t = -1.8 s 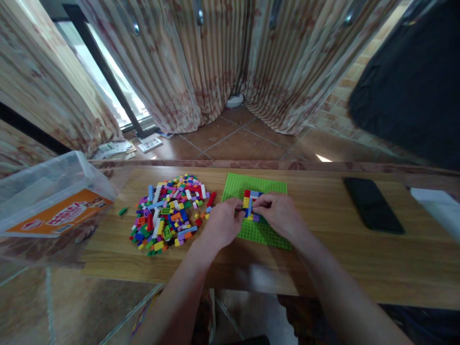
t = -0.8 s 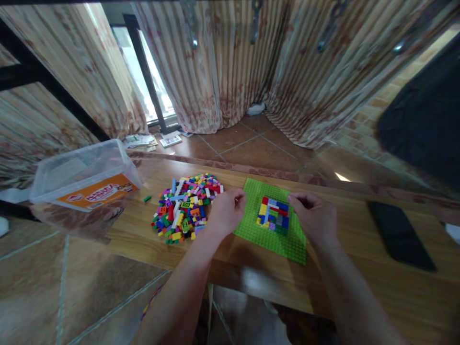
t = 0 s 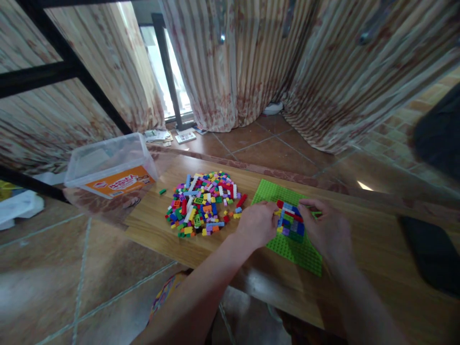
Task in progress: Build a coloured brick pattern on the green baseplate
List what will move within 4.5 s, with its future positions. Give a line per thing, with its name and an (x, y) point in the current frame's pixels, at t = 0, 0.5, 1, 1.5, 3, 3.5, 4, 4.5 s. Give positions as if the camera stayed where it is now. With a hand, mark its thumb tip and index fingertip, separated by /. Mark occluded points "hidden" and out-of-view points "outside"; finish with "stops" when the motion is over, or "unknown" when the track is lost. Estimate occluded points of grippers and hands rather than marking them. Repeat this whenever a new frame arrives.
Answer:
long light blue brick: (215, 225) (215, 225) (215, 225) (215, 225) (215, 225) (215, 225) (225, 214) (253, 194)
small lilac brick: hidden hidden hidden hidden hidden hidden (226, 219) (246, 192)
left hand: (276, 216)/(278, 215) (276, 219)/(275, 218) (276, 217)/(274, 219) (274, 214)/(273, 217) (171, 175)/(180, 174) (174, 174)/(179, 172) (181, 172)/(183, 172) (255, 197)/(252, 202)
right hand: (301, 205)/(298, 204) (286, 211)/(286, 206) (284, 211)/(283, 207) (282, 211)/(281, 207) (257, 208)/(251, 208) (224, 229)/(220, 223) (232, 217)/(231, 217) (257, 201)/(259, 202)

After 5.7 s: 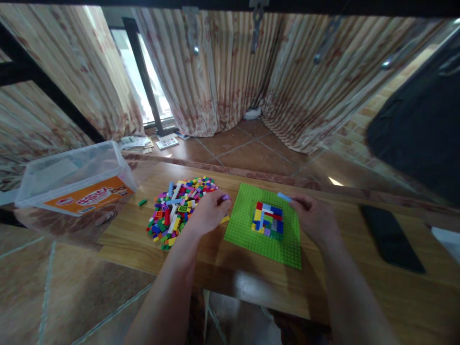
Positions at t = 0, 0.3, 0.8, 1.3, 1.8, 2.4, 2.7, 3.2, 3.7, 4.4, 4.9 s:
long light blue brick: (285, 197) (285, 207) (287, 210) (285, 213) (284, 216) (283, 216) (284, 216) (284, 220) stops
left hand: (231, 203)/(230, 209) (230, 203)/(227, 210) (229, 202)/(224, 210) (228, 201)/(224, 209) (227, 202)/(224, 209) (228, 202)/(225, 210) (228, 202)/(226, 210) (218, 203)/(221, 207) (212, 198)/(220, 198) (210, 189)/(215, 189) (211, 190)/(216, 190)
right hand: (289, 200)/(287, 199) (292, 209)/(289, 210) (294, 215)/(293, 218) (287, 221)/(282, 210) (280, 227)/(280, 212) (278, 226)/(279, 214) (277, 226)/(278, 213) (286, 206)/(285, 204) (282, 202)/(279, 202) (228, 224)/(222, 221) (225, 223)/(222, 225)

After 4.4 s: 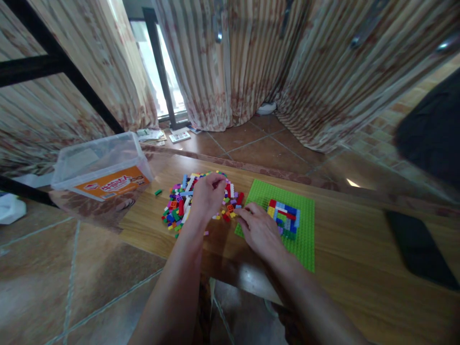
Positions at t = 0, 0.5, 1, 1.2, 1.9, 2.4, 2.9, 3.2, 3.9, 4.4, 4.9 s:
lime green brick: hidden hidden hidden hidden (196, 223) (196, 223) (210, 222) (217, 219) hidden hidden hidden
left hand: (224, 182)/(229, 183) (224, 183)/(230, 184) (223, 183)/(229, 184) (219, 180)/(224, 180) (174, 166)/(177, 161) (169, 167)/(172, 162) (168, 167)/(171, 163) (168, 167)/(171, 162) (170, 167)/(172, 163) (170, 167)/(172, 164) (166, 168)/(166, 165)
right hand: (239, 218)/(233, 215) (237, 217)/(234, 219) (238, 218)/(234, 218) (240, 218)/(234, 218) (210, 248)/(199, 237) (207, 235)/(200, 221) (216, 226)/(213, 222) (221, 222)/(215, 216) (202, 239)/(194, 235) (207, 225)/(202, 219) (198, 225)/(197, 226)

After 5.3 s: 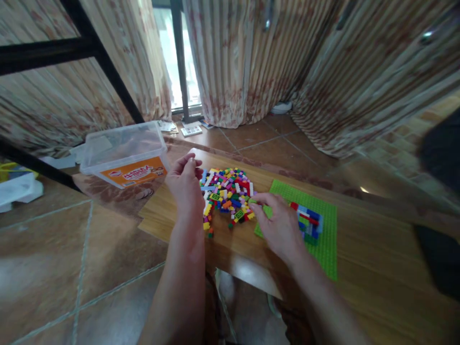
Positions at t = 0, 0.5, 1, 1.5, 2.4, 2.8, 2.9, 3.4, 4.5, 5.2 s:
small pale blue brick: (252, 201) (326, 210) (320, 215) (316, 220) (320, 217) (317, 217) stops
left hand: (197, 159)/(196, 157) (217, 160)/(215, 158) (226, 160)/(225, 158) (225, 161)/(224, 159) (224, 162)/(225, 158) (224, 163)/(224, 158) (224, 162)/(224, 159) (219, 161)/(218, 158) (210, 162)/(212, 159) (212, 161)/(212, 158)
right hand: (252, 205)/(250, 203) (327, 213)/(321, 209) (321, 216)/(316, 215) (319, 218)/(316, 218) (321, 214)/(319, 218) (318, 216)/(322, 219) (318, 216)/(322, 219) (325, 208)/(323, 211) (247, 219)/(240, 218) (232, 211)/(232, 214)

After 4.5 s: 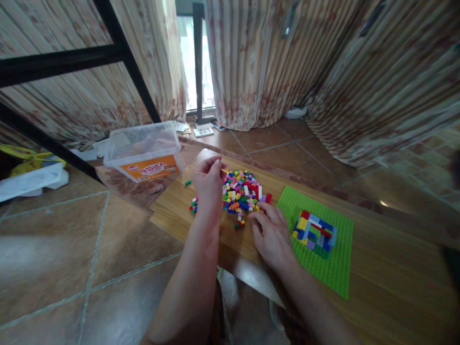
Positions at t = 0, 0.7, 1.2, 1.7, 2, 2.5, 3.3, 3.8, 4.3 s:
small white brick: hidden hidden (328, 207) (339, 214) (335, 223) (323, 223) stops
left hand: (221, 162)/(223, 159) (222, 161)/(223, 159) (230, 161)/(228, 159) (237, 162)/(235, 160) stops
right hand: (253, 221)/(247, 219) (239, 212)/(239, 215) (329, 203)/(322, 203) (342, 215)/(339, 212) (339, 218)/(336, 218) (325, 225)/(322, 224) stops

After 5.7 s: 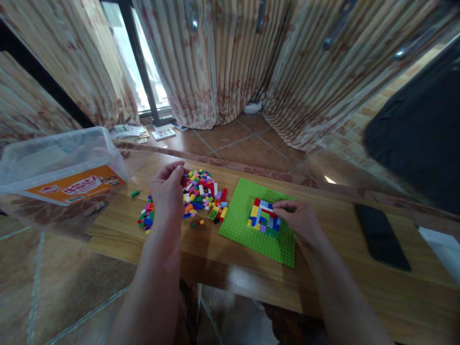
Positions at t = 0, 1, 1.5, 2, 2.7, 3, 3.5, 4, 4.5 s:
lime green brick: (213, 214) (213, 214) (235, 207) (258, 199) (284, 202) (285, 209) (277, 228) stops
left hand: (184, 167)/(184, 166) (176, 169)/(177, 165) (176, 169)/(177, 165) (177, 167)/(177, 166) (183, 168)/(183, 166) (184, 168)/(184, 166) (192, 168)/(191, 167) stops
right hand: (272, 209)/(271, 208) (219, 219)/(215, 214) (208, 222)/(207, 218) (261, 197)/(258, 193) (279, 206)/(280, 195) (282, 214)/(280, 205) (277, 235)/(272, 226) (277, 233)/(272, 228) (278, 234)/(272, 234)

